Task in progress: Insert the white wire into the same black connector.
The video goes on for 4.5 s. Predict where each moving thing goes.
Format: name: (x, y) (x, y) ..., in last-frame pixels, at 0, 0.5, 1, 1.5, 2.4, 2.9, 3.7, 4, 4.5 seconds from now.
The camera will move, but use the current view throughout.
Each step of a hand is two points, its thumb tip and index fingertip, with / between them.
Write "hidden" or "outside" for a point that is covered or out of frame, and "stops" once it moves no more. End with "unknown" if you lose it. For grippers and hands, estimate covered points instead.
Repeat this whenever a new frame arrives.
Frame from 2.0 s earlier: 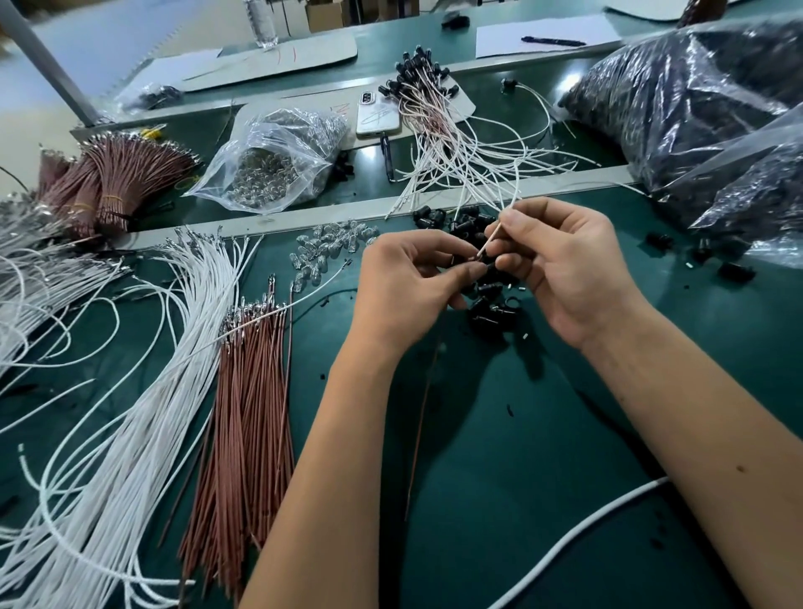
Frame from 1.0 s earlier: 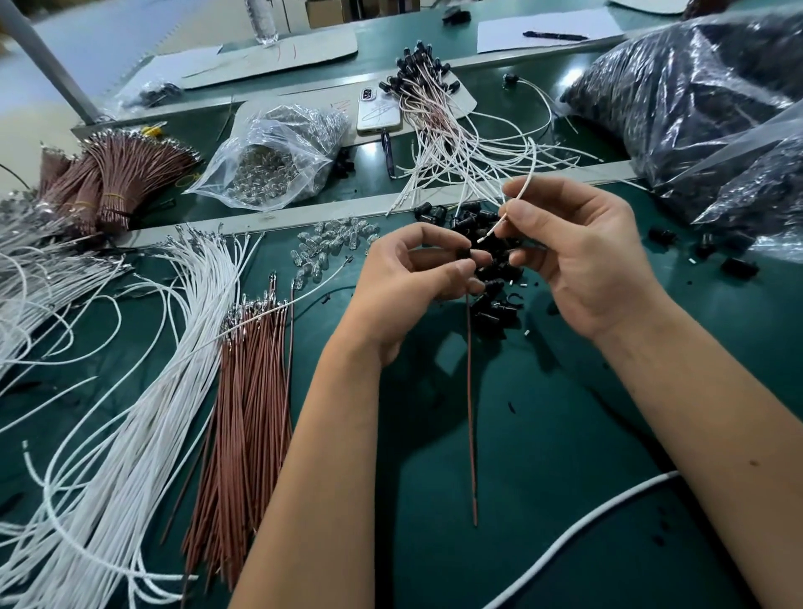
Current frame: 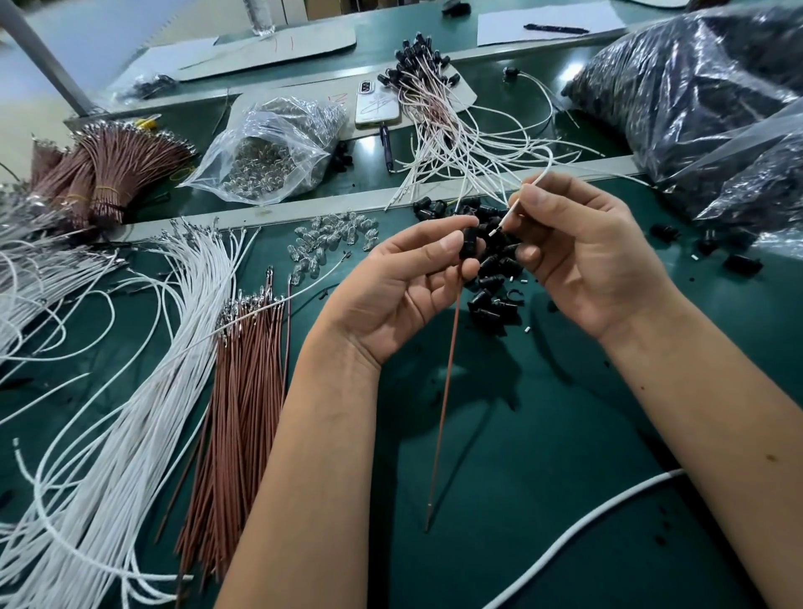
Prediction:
white wire: (547, 168) (541, 170) (523, 183) (521, 185) (542, 184) (538, 183) (538, 186) (534, 190) (531, 190)
brown wire: (447, 392) (431, 391) (425, 392) (397, 359) (390, 372) (392, 369) stops
left hand: (459, 247)/(479, 225) (467, 258)/(485, 240) (466, 256)/(481, 242) (468, 257)/(473, 248) (471, 253)/(477, 253) (467, 254)/(473, 255) (471, 249)/(475, 252) (464, 252)/(471, 242) (469, 256)/(471, 251)
right hand: (523, 196)/(528, 189) (517, 199)/(525, 195) (498, 216)/(504, 212) (487, 227)/(500, 222) (493, 227)/(516, 216) (503, 222)/(502, 217) (491, 227)/(498, 226) (491, 229)/(491, 236) (491, 229)/(495, 238)

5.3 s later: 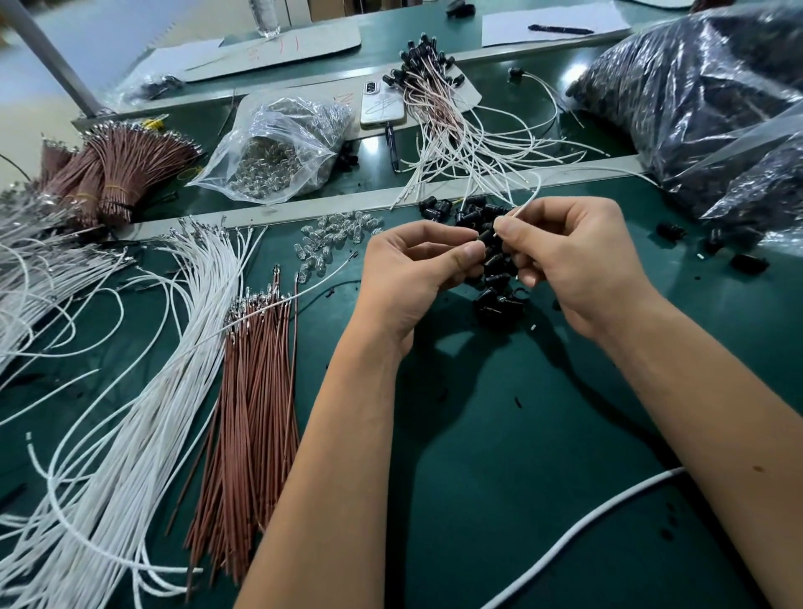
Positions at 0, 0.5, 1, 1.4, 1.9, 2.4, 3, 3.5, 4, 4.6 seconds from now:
white wire: (538, 187) (542, 184) (540, 189) (543, 186) (548, 181) (558, 167) (561, 173) (568, 167) (548, 177) (554, 162)
black connector: (488, 240) (496, 237) (497, 233) (494, 232) (491, 230) (495, 234) (497, 245) (474, 243) (462, 238) (458, 237)
brown wire: (430, 364) (448, 364) (442, 341) (428, 334) (441, 293) (422, 337) hidden hidden hidden hidden
left hand: (484, 256)/(476, 246) (488, 250)/(489, 248) (487, 265)/(499, 238) (486, 255)/(495, 238) (478, 252)/(482, 234) (476, 250)/(475, 250) (479, 253)/(480, 260) (476, 262)/(471, 241) (501, 237)/(495, 238) (486, 228)/(481, 244)
right hand: (496, 225)/(503, 239) (498, 216)/(508, 229) (508, 209)/(516, 224) (513, 209)/(518, 222) (505, 209)/(515, 225) (508, 210)/(521, 213) (503, 223)/(526, 229) (530, 193)/(546, 199) (506, 217)/(517, 224) (491, 218)/(503, 212)

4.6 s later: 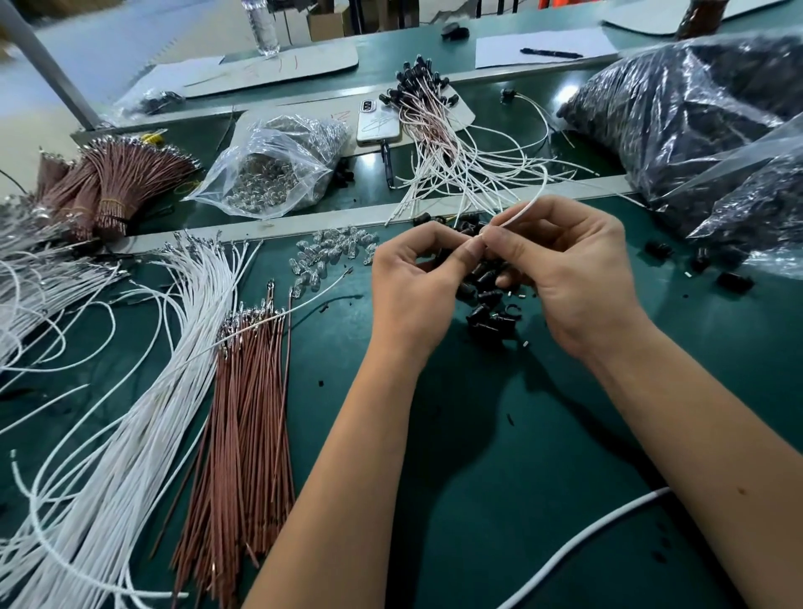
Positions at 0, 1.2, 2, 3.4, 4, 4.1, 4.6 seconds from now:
white wire: (545, 183) (540, 185) (531, 196) (538, 186) (493, 211) (517, 206) (454, 280)
black connector: (452, 255) (473, 260) (480, 266) (477, 257) (478, 250) (463, 238) (426, 218)
brown wire: hidden (408, 385) hidden (421, 325) (445, 358) (445, 358) (461, 358)
left hand: (479, 246)/(474, 262) (469, 277)/(488, 238) (470, 278)/(474, 261) (466, 267)/(471, 252) (482, 269)/(483, 245) (472, 257)/(474, 237) (436, 233)/(437, 220)
right hand: (483, 237)/(495, 231) (506, 227)/(511, 218) (494, 239)/(506, 232) (503, 224)/(511, 226) (480, 232)/(487, 237) (474, 233)/(481, 250) (453, 301)/(470, 306)

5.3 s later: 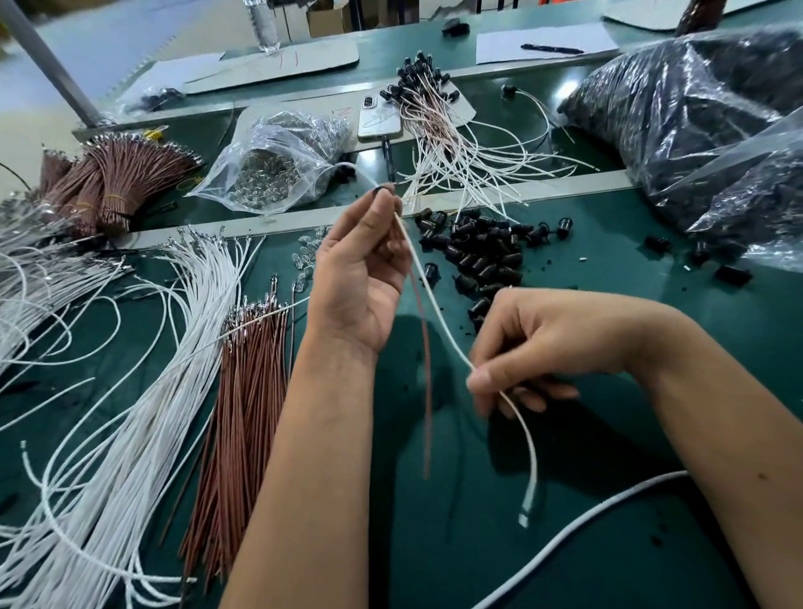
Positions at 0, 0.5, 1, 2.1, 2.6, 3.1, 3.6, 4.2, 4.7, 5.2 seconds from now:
white wire: (442, 321) (509, 404) (485, 417) (506, 424) (505, 423) (515, 422) stops
black connector: (386, 193) (428, 219) (453, 228) (460, 222) (467, 233) (470, 222) (461, 227) (470, 224) (472, 227) (468, 236)
brown wire: (424, 337) (443, 350) (440, 354) (441, 339) (433, 342) (452, 341) (454, 351) (454, 336) (453, 336) (457, 348)
left hand: (396, 206)/(397, 198) (440, 234)/(423, 220) (466, 244)/(453, 222) (476, 250)/(463, 219) (484, 256)/(471, 226) (486, 248)/(476, 218) (471, 231)/(458, 221) (476, 235)/(462, 218) (482, 242)/(460, 228) (463, 248)/(462, 226)
right hand: (470, 381)/(480, 406) (456, 350)/(467, 375) (456, 293)/(457, 314) (479, 271)/(456, 271) (463, 253)/(460, 260) (460, 248)/(461, 256) (452, 265)/(455, 271) (462, 256)/(464, 256) (463, 261)/(464, 260) (456, 274)/(453, 267)

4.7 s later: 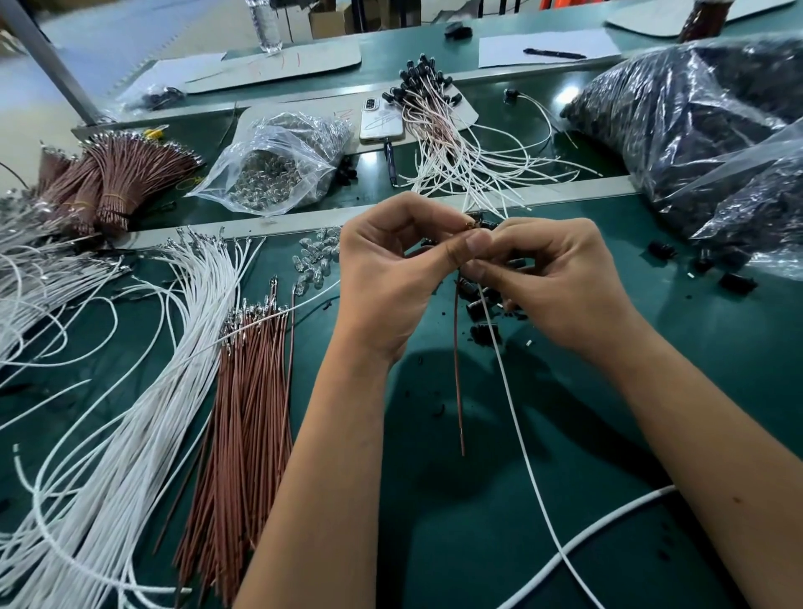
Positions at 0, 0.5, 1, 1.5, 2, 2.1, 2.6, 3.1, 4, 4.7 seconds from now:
white wire: (517, 429) (522, 430) (522, 429) (522, 430) (526, 430) (527, 430) (527, 433) (533, 449) (535, 451) (540, 454)
black connector: (477, 232) (472, 241) (472, 240) (474, 241) (478, 239) (479, 239) (476, 250) (473, 247) (483, 248) (490, 250)
brown wire: (455, 343) (460, 355) (476, 354) (477, 352) (483, 353) (484, 354) (484, 358) (481, 358) (481, 350) (480, 346)
left hand: (487, 247)/(464, 233) (467, 254)/(467, 231) (468, 247)/(459, 235) (473, 252)/(466, 226) (475, 253)/(471, 226) (478, 252)/(471, 228) (491, 273)/(477, 240) (492, 271)/(480, 240) (497, 276)/(487, 221) (505, 275)/(493, 225)
right hand: (466, 267)/(467, 265) (460, 279)/(457, 273) (460, 281)/(467, 279) (465, 283)/(467, 278) (466, 274)/(463, 267) (466, 272)/(465, 267) (465, 271)/(474, 273) (461, 269)/(471, 273) (467, 272)/(478, 255) (474, 269)/(491, 272)

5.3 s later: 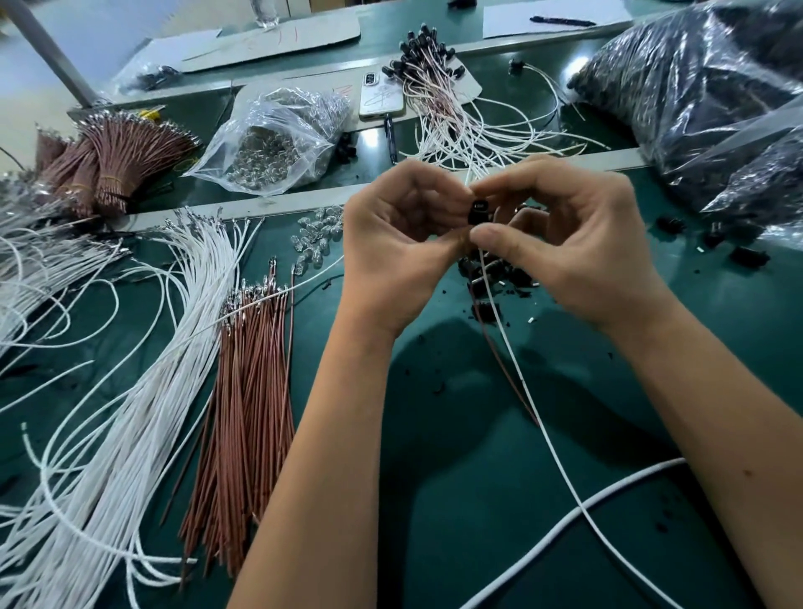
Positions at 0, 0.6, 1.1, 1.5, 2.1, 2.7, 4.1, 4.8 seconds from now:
white wire: (542, 427) (539, 426) (545, 426) (546, 419) (534, 406) (444, 408) (466, 411) (476, 399)
black connector: (481, 212) (480, 209) (485, 211) (487, 210) (500, 190) (496, 217) (490, 207) (510, 204)
brown wire: (483, 326) (489, 316) (495, 323) (501, 324) (499, 328) (434, 340) hidden (457, 349)
left hand: (487, 237)/(463, 200) (477, 229)/(464, 222) (477, 231)/(469, 228) (483, 231)/(472, 228) (482, 231)/(476, 226) (473, 224)/(474, 238) (485, 227)/(479, 251) (483, 216)/(477, 241)
right hand: (479, 227)/(481, 191) (471, 224)/(480, 188) (470, 221)/(480, 202) (476, 214)/(485, 197) (484, 203)/(493, 192) (496, 195)/(489, 212) (491, 204)/(495, 225) (519, 178)/(496, 208)

